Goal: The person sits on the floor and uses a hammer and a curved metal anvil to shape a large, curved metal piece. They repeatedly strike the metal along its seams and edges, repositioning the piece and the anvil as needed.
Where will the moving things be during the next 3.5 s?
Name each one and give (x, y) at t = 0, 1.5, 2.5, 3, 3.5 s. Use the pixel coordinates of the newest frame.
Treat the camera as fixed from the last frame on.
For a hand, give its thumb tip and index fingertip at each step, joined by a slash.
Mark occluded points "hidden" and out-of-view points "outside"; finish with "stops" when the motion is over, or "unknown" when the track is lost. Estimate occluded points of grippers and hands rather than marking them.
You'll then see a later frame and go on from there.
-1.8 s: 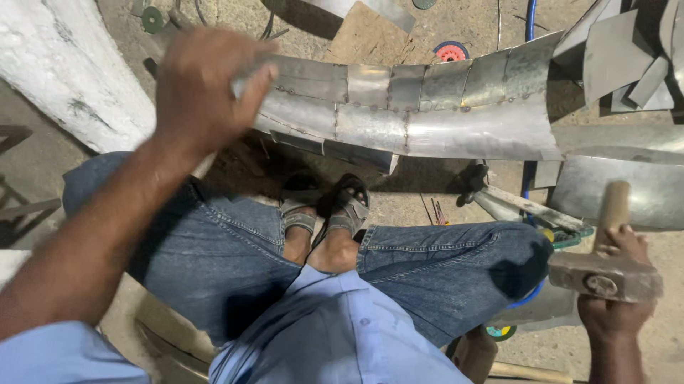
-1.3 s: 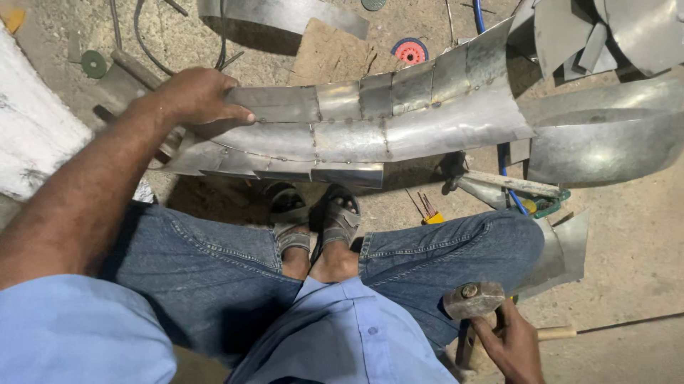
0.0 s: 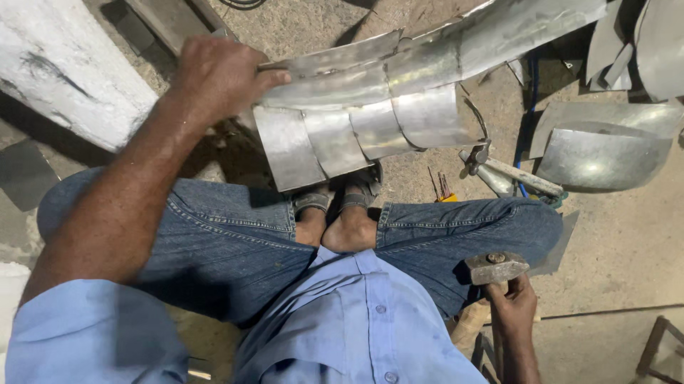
curved welded sheet-metal piece: (395, 91) (395, 86) (428, 101) (414, 105) (400, 109)
heavy steel hammer with wooden handle: (497, 277) (491, 290) (528, 234) (465, 193) (496, 166)
left hand: (288, 89)/(250, 85) (290, 154)/(293, 159) (259, 40)/(261, 36) unknown
right hand: (488, 281)/(495, 265) (482, 293)/(494, 282) (514, 248)/(527, 221) (457, 228)/(460, 220) (478, 207)/(477, 195)

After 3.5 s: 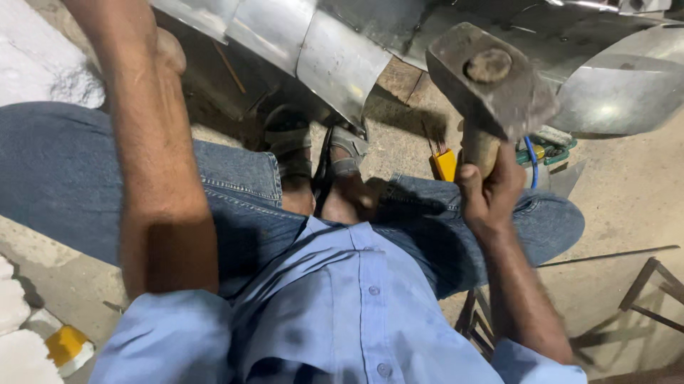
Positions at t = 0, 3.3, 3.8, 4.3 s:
curved welded sheet-metal piece: (374, 37) (396, 50) (408, 50) (420, 49)
heavy steel hammer with wooden handle: (486, 112) (395, 62) (414, 45) (413, 75)
left hand: outside (146, 15)/(147, 0) unknown
right hand: (461, 165)/(463, 147) (414, 98)/(442, 94) (418, 86)/(440, 85) (428, 108)/(445, 103)

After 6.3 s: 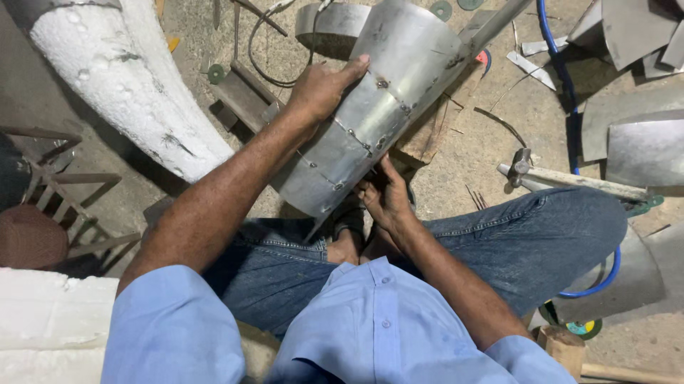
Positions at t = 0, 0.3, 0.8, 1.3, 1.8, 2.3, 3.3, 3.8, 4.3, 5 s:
curved welded sheet-metal piece: (379, 101) (353, 94) (360, 121) (353, 121) (354, 130) (358, 143) (359, 148) (362, 153) (363, 159) (378, 157)
left hand: (360, 64)/(355, 94) (318, 57)/(326, 76) (317, 109)/(326, 111) (315, 118)/(331, 124) (312, 121)/(329, 127) (313, 126)/(323, 125) (312, 130)/(320, 122) (311, 132)/(322, 127) (314, 133)/(339, 128) (323, 137)/(343, 131)
right hand: (386, 157)/(364, 155) (390, 159)/(379, 146) (396, 175)/(408, 149) (359, 186)/(351, 122) (365, 237)/(353, 180) (408, 210)/(409, 194) (397, 219)/(391, 210) (395, 222)/(391, 210) (395, 223)/(389, 216) (429, 183)/(403, 183)

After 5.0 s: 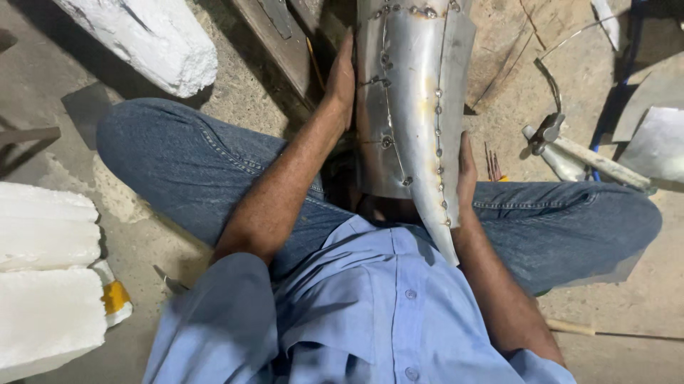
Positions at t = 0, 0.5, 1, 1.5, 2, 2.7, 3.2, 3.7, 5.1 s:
curved welded sheet-metal piece: (411, 85) (419, 71) (410, 47) (412, 49) (411, 50) (418, 52) (409, 36) (403, 44) outside
large wooden block: (508, 48) (508, 48) (508, 48) (508, 48) (508, 48) (508, 48) (508, 48) (508, 48) (500, 4)
left hand: (346, 39)/(366, 38) (353, 37)/(366, 38) (354, 27)/(361, 29) (351, 21)/(363, 33) (350, 23)/(354, 72) (360, 20)/(375, 56) (344, 19)/(363, 31) (340, 28)/(367, 33) outside
right hand: (473, 133)/(433, 126) (494, 134)/(436, 121) (443, 138)/(430, 118) (455, 126)/(435, 112) (454, 128)/(433, 126) (459, 129)/(429, 124) (440, 130)/(427, 116) (429, 137)/(420, 119) (399, 96)/(406, 52)

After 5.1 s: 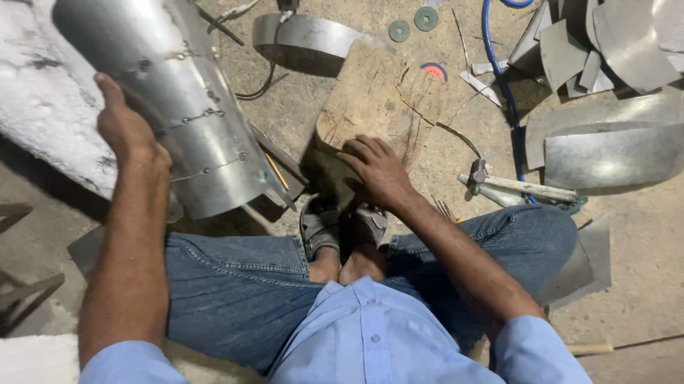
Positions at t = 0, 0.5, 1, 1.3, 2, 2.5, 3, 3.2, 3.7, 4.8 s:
curved welded sheet-metal piece: (171, 96) (200, 131) (170, 108) (171, 105) (172, 111) (169, 119) (203, 152) (210, 158) (201, 147) (182, 137)
large wooden block: (379, 115) (374, 108) (369, 115) (370, 112) (376, 114) (415, 137) (411, 158) (411, 158) (397, 149) (415, 121)
left hand: (100, 79)/(129, 87) (112, 87)/(142, 93) (125, 94)/(151, 116) (155, 106)/(129, 90) (156, 124)/(145, 97) (189, 133)/(140, 115) (195, 140)/(148, 124) (195, 139)/(152, 123) (204, 135)/(152, 109) (385, 94)/(378, 86)
right hand: (343, 182)/(338, 151) (411, 90)/(422, 60) (412, 91)/(426, 58) (402, 88)/(418, 61) (334, 80)/(352, 35) (455, 108)/(452, 63) (394, 103)/(410, 97) (401, 100)/(413, 87) (379, 97)/(377, 76) (479, 127)/(491, 117)

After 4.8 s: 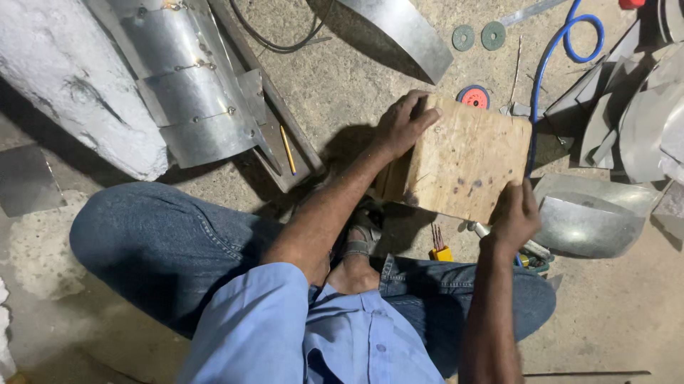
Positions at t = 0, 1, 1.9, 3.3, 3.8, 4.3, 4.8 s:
large wooden block: (460, 158) (402, 126) (439, 158) (414, 155) (412, 155) (371, 138) (399, 167)
left hand: (435, 113)/(425, 96) (333, 168)/(350, 161) (315, 193)/(269, 169) (359, 185)/(338, 146) (402, 78)/(388, 55) (317, 87)/(302, 79) (343, 97)/(328, 63)
right hand: (514, 184)/(523, 176) (314, 100)/(330, 110) (370, 213)/(423, 185) (436, 184)/(445, 167) (437, 186)/(453, 169) (423, 129)/(431, 103) (411, 144)/(440, 118)

